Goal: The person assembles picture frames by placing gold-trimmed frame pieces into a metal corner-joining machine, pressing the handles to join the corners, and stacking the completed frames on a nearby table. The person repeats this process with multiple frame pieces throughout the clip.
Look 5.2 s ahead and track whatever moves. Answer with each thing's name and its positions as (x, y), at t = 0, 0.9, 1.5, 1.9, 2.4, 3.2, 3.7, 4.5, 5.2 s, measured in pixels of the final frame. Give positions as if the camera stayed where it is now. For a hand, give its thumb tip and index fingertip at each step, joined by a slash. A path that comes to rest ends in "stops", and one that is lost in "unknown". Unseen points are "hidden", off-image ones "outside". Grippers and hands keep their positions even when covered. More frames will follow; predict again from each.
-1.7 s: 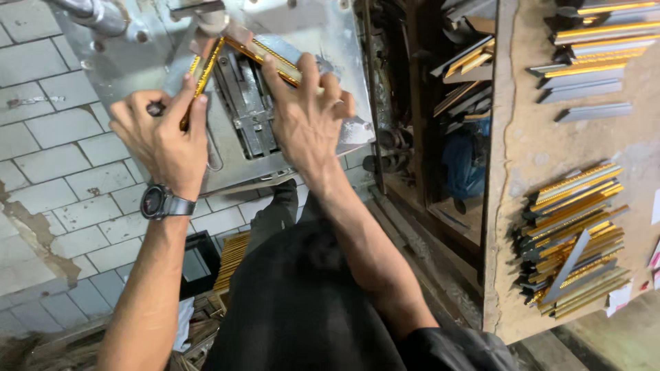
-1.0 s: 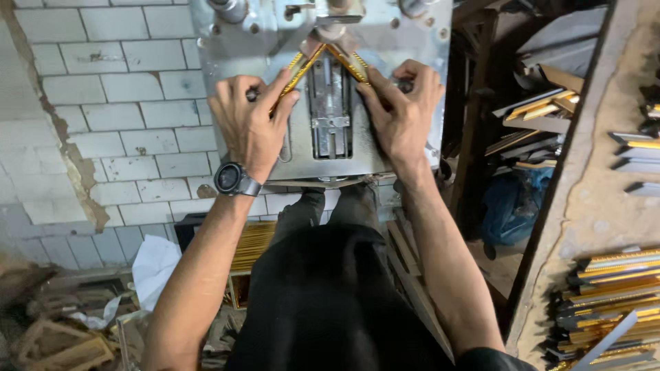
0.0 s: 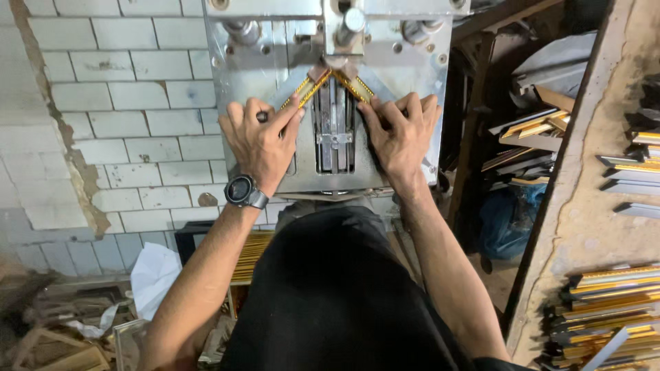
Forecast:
gold-trimmed frame strip: (302, 96) (337, 183) stops
gold-trimmed frame strip: (361, 93) (640, 347) stops
gold-trimmed frame strip: hidden hidden outside outside (479, 219) (655, 325) (634, 310) (648, 307) (648, 324)
gold-trimmed frame strip: hidden outside outside outside (636, 280) outside outside outside outside
gold-trimmed frame strip: (652, 180) (652, 180) (652, 180) (652, 180) (652, 180) (652, 180) (652, 180) (652, 180) (597, 213)
left hand: (299, 104)/(296, 90) (457, 200)/(460, 183) outside outside (491, 205)/(493, 181) (636, 325)/outside (626, 322)/(645, 324) (654, 321)/outside (602, 235)/(605, 229)
right hand: (362, 95)/(377, 95) (639, 305)/outside (656, 355)/(642, 353) outside (603, 294)/(608, 276) (652, 356)/outside (640, 333)/(656, 331) (635, 332)/(637, 317) (636, 347)/(633, 331)

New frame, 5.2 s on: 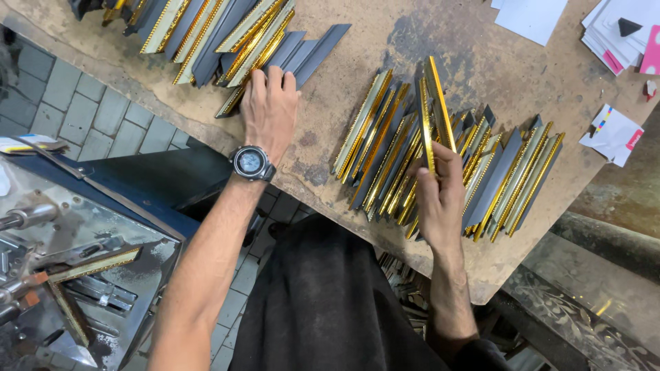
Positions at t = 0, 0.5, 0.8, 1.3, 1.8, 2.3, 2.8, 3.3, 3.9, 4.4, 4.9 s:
gold-trimmed frame strip: (69, 312) (69, 312) (69, 312) (69, 312) (69, 312) (69, 312) (69, 312) (69, 312) (69, 312) (69, 312) (26, 266)
gold-trimmed frame strip: (95, 265) (95, 265) (95, 265) (95, 265) (95, 265) (95, 265) (95, 265) (95, 265) (95, 265) (95, 265) (78, 229)
gold-trimmed frame strip: (426, 129) (377, 139) (319, 120) (274, 131) (235, 125) (136, 178) (16, 207) (52, 188) (32, 167) (45, 189) (47, 194)
gold-trimmed frame strip: (296, 64) (322, 99) (290, 124) (251, 146) (199, 148) (84, 231) outside outside (9, 197) (21, 221) (42, 222)
left hand: (298, 87)/(286, 82) (312, 145)/(323, 144) (297, 161)/(310, 156) (277, 183)/(284, 168) (228, 191)/(242, 169) (105, 248)/(121, 238) outside (16, 225)/outside (32, 215)/(13, 211) (38, 229)/(20, 226) (79, 225)/(59, 214)
right hand: (425, 169)/(423, 150) (367, 186)/(371, 158) (318, 179)/(334, 146) (292, 188)/(302, 151) (264, 212)/(248, 167) (145, 208)/(140, 172) (66, 211)/(15, 209) (74, 187)/(50, 179) (58, 174)/(39, 169) (64, 193)/(43, 188) (47, 195)/(44, 191)

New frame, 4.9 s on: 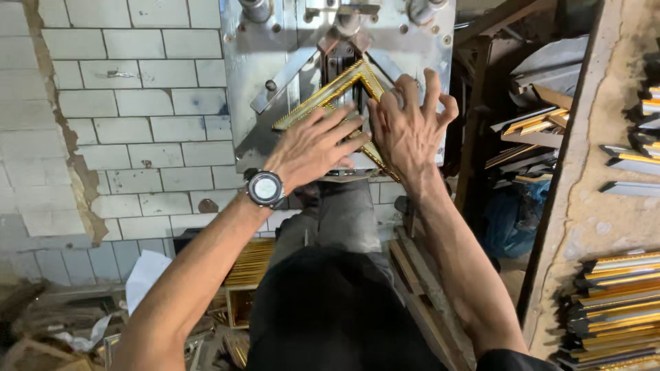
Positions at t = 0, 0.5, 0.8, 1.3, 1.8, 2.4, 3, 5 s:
gold-trimmed frame strip: (309, 139) (314, 152) (319, 145) (314, 156) (313, 167) (292, 209) (378, 58) hidden
gold-trimmed frame strip: (369, 149) (316, 53) (324, 48) (321, 54) (318, 73) (300, 128) (372, 156) hidden
gold-trimmed frame strip: (384, 98) (371, 148) (369, 149) (366, 155) (365, 168) (361, 207) (321, 62) hidden
gold-trimmed frame strip: (320, 98) (377, 54) (376, 51) (375, 56) (372, 75) (368, 135) (318, 161) hidden
left hand: (352, 137)/(359, 116) (311, 81)/(301, 74) (319, 73)/(315, 57) (321, 73)/(312, 61) (324, 75)/(317, 61) (285, 79)/(262, 51) (317, 78)/(311, 63) outside
right hand: (377, 97)/(390, 96) (396, 98)/(396, 72) (390, 82)/(388, 62) (384, 82)/(392, 73) (379, 88)/(389, 79) (338, 125)/(342, 114) (385, 78)/(393, 64) outside

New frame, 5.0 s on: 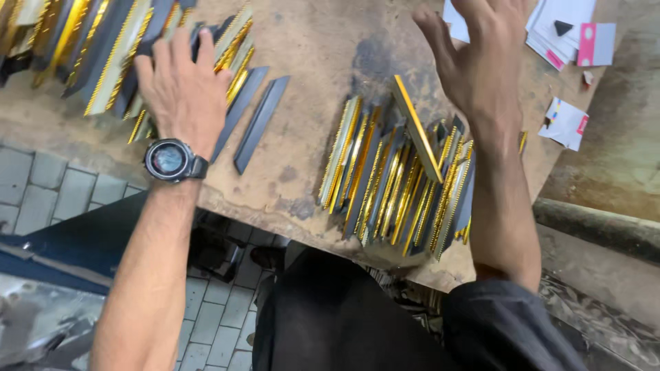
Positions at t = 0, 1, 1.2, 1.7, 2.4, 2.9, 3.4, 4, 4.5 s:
gold-trimmed frame strip: (196, 72) outside outside outside outside outside outside outside outside
gold-trimmed frame strip: hidden hidden (170, 272) outside outside outside outside outside outside
left hand: (229, 73)/(201, 39) outside outside outside outside outside outside outside outside
right hand: (440, 35)/(458, 16) (382, 264)/(393, 259) (175, 294)/(186, 266) (13, 310)/outside (4, 285)/outside outside outside outside outside

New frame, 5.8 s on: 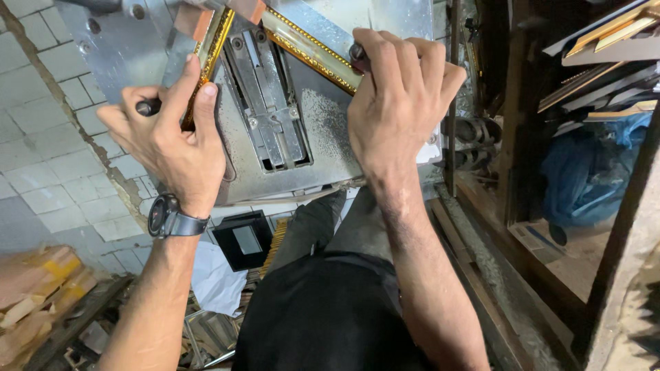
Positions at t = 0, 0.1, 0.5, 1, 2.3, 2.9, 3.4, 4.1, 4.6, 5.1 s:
gold-trimmed frame strip: (208, 60) (213, 62) (210, 58) (211, 51) (210, 62) (214, 161) stops
gold-trimmed frame strip: (312, 52) (312, 46) (316, 51) (284, 32) (292, 46) (318, 121) stops
gold-trimmed frame strip: hidden hidden hidden hidden hidden hidden hidden outside (149, 140) (222, 40)
gold-trimmed frame strip: hidden hidden hidden hidden hidden hidden outside outside (289, 82) (345, 57)
left hand: (213, 94)/(197, 68) (214, 94)/(199, 68) (218, 91)/(197, 63) (212, 89)/(194, 57) (213, 98)/(200, 76) (193, 222)/(130, 182) outside outside (152, 196)/(126, 168) (232, 84)/(213, 56)
right hand: (380, 61)/(366, 22) (367, 62)/(361, 26) (348, 57)/(362, 34) (322, 76)/(318, 44) (317, 87)/(328, 81) (416, 204)/(433, 173) outside outside (374, 132)/(334, 84) (388, 115)/(379, 86)

